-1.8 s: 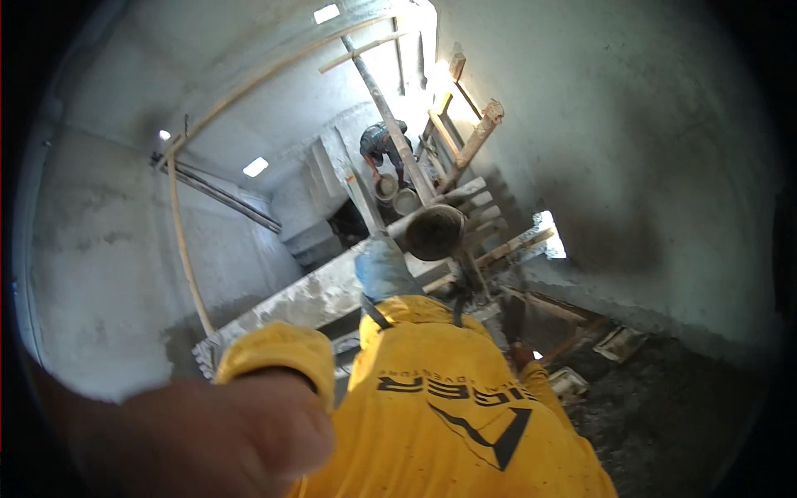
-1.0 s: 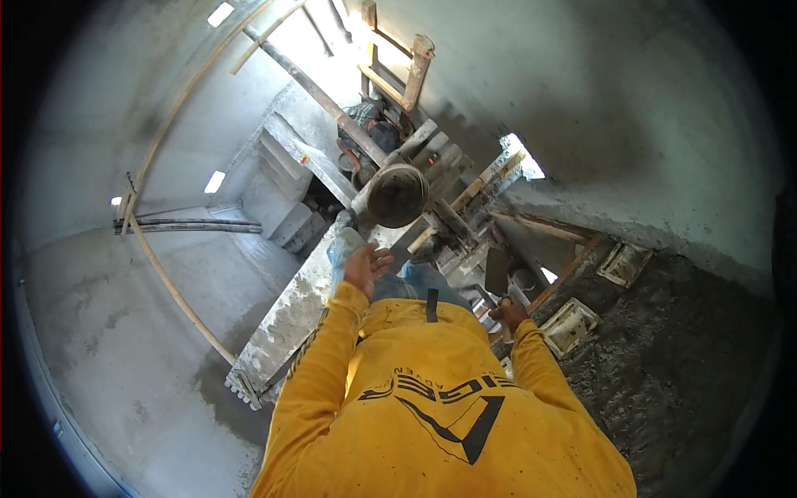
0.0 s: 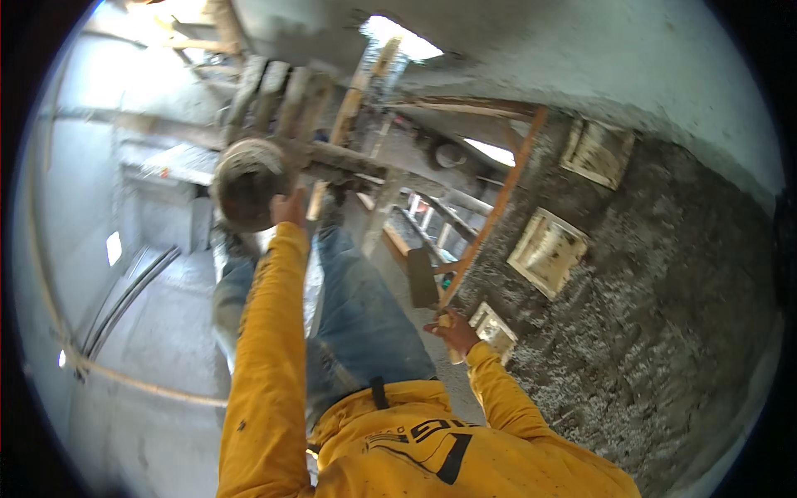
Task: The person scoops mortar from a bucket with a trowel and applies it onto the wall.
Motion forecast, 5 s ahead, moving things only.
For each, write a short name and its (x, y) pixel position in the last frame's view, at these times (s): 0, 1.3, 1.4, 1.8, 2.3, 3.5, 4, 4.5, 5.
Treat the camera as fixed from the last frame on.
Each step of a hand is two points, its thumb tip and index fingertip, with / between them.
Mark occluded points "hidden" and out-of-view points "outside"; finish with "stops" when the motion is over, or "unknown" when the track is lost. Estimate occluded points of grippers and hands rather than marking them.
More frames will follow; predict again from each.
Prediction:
mortar bucket: (254, 184) (254, 200) (257, 224) (388, 285) (384, 234) (349, 278) (342, 291) (325, 300) (338, 300)
wooden-handled trowel: (425, 286) (424, 256) (419, 243) (430, 241) (573, 269) (658, 291) (397, 342) (394, 373) (476, 334)
left hand: (301, 187)/(291, 193) (277, 228)/(276, 230) (302, 263)/(302, 256) (392, 382)/(391, 368) (391, 329)/(345, 285) (306, 376)/(264, 341) (302, 390)/(283, 364) (290, 406)/(272, 377) (302, 400)/(284, 379)
right hand: (433, 328)/(437, 315) (433, 319)/(428, 301) (428, 314)/(420, 292) (388, 330)/(388, 313) (507, 352)/(508, 340) (603, 393)/(589, 365) (433, 364)/(445, 349) (434, 387)/(443, 374) (519, 365)/(523, 350)

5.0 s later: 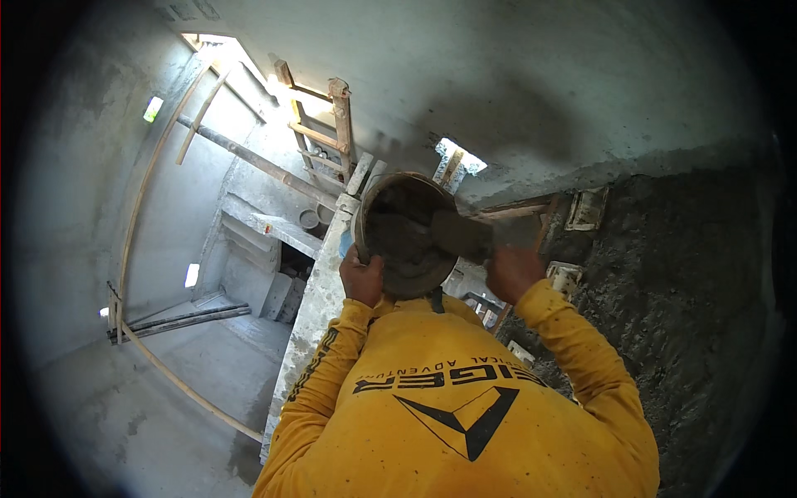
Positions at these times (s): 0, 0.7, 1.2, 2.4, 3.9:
mortar bucket: (407, 234) (408, 233) (383, 236) (419, 224) (414, 226)
wooden-handled trowel: (466, 238) (433, 243) (447, 246) (562, 243) (435, 236)
left hand: (378, 257)/(373, 246) (373, 257)/(366, 244) (395, 257)/(381, 248) (382, 237)/(380, 225) (380, 249)/(373, 235)
right hand: (494, 265)/(498, 263) (460, 271)/(468, 268) (476, 260)/(486, 265) (572, 257)/(559, 265) (463, 266)/(472, 263)

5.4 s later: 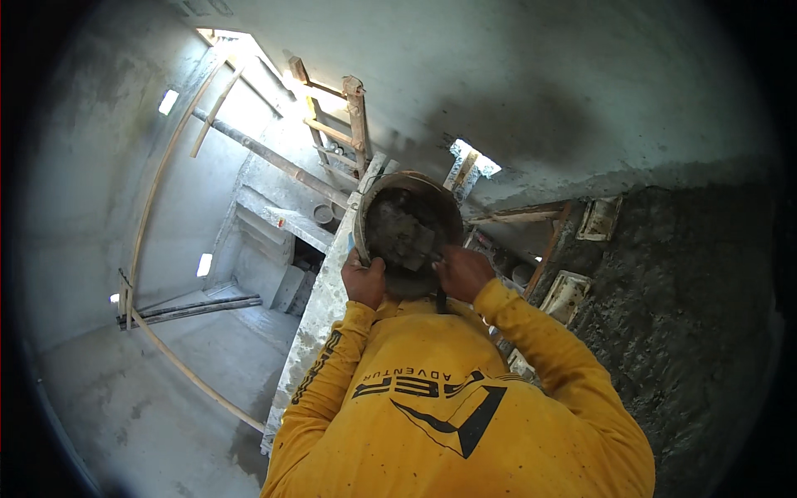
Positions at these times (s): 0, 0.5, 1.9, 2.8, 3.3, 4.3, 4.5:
wooden-handled trowel: (415, 245) (454, 228) (419, 252) (664, 187) (605, 197) (437, 233) (517, 207)
left hand: (378, 259)/(375, 246) (372, 249)/(366, 236) (384, 261)/(381, 248) (371, 249)/(370, 238) (380, 249)/(373, 236) (372, 254)/(368, 245) (366, 244)/(361, 226)
right hand: (441, 269)/(447, 266) (490, 257)/(496, 251) (442, 274)/(452, 270) (671, 225)/(662, 231) (617, 249)/(621, 241) (473, 272)/(483, 259) (551, 260)/(554, 254)

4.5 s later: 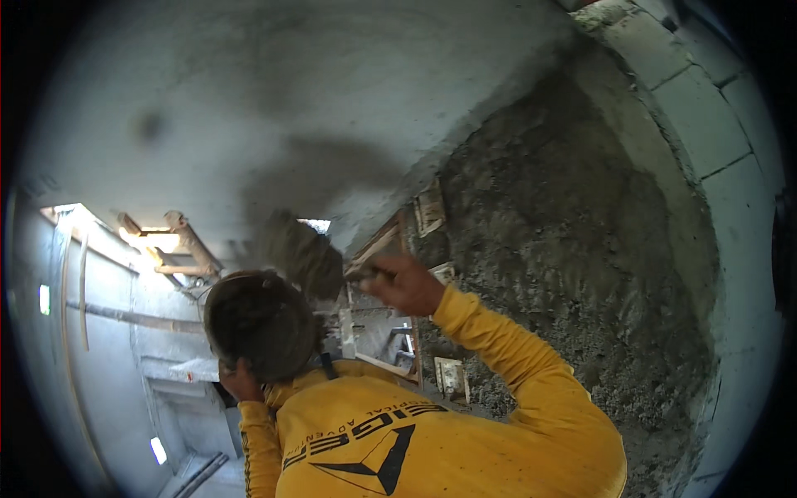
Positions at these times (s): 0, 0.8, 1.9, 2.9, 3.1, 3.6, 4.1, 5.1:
wooden-handled trowel: (314, 264) (373, 202) (287, 333) (584, 93) (358, 235) (276, 338) (278, 355) (475, 207)
left hand: (242, 360)/(231, 347) (248, 362)/(240, 352) (245, 374)/(236, 364) (245, 363)/(234, 352) (253, 363)/(245, 353) (256, 371)/(250, 361) (258, 377)/(250, 367) (247, 362)/(240, 351)
right hand: (368, 285)/(371, 277) (421, 240)/(423, 229) (333, 348)/(339, 336) (607, 128)/(602, 136) (402, 268)/(401, 256) (317, 341)/(313, 335) (312, 365)/(320, 360) (483, 234)/(477, 243)

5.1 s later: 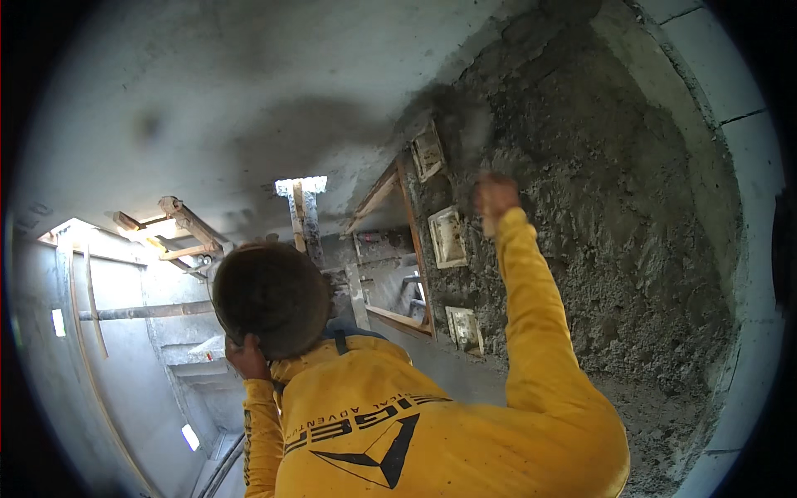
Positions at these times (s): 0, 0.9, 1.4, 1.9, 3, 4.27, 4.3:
wooden-handled trowel: (474, 144) (294, 319) (298, 296) (413, 122) (309, 282) (389, 216) (394, 207)
left hand: (250, 336)/(242, 326) (268, 337)/(254, 326) (262, 339)/(252, 329) (254, 332)/(245, 320) (274, 340)/(265, 330) (254, 323)/(247, 312) (253, 322)/(248, 311)
right hand: (485, 174)/(480, 184) (330, 326)/(331, 316) (335, 311)/(339, 302) (449, 153)/(443, 164) (339, 296)/(337, 288) (407, 228)/(399, 226) (427, 208)/(415, 211)

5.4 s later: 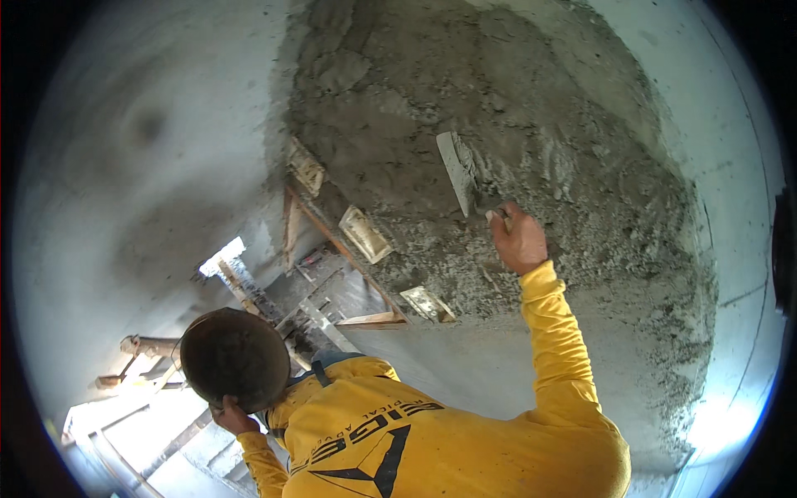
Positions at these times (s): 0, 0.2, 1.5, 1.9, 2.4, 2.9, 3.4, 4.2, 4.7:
mortar bucket: (234, 361) (238, 357) (235, 368) (246, 371) (249, 382) (242, 387) (224, 395) outside outside
wooden-handled trowel: (461, 181) (533, 189) (471, 235) (273, 336) (257, 358) (266, 383) (230, 360) (332, 204) (305, 176)
left hand: (227, 396)/(221, 393) (227, 392)/(221, 388) (230, 405)/(225, 405) (244, 404)/(235, 400) (257, 416)/(246, 412) (252, 424)/(242, 420) (234, 434)/(224, 431) outside outside
right hand: (494, 216)/(504, 213) (562, 233)/(565, 231) (493, 273)/(494, 270) (319, 333)/(314, 326) (279, 357)/(277, 351) (295, 376)/(300, 364) (267, 360)/(268, 345) (348, 226)/(355, 221) (317, 187)/(329, 191)

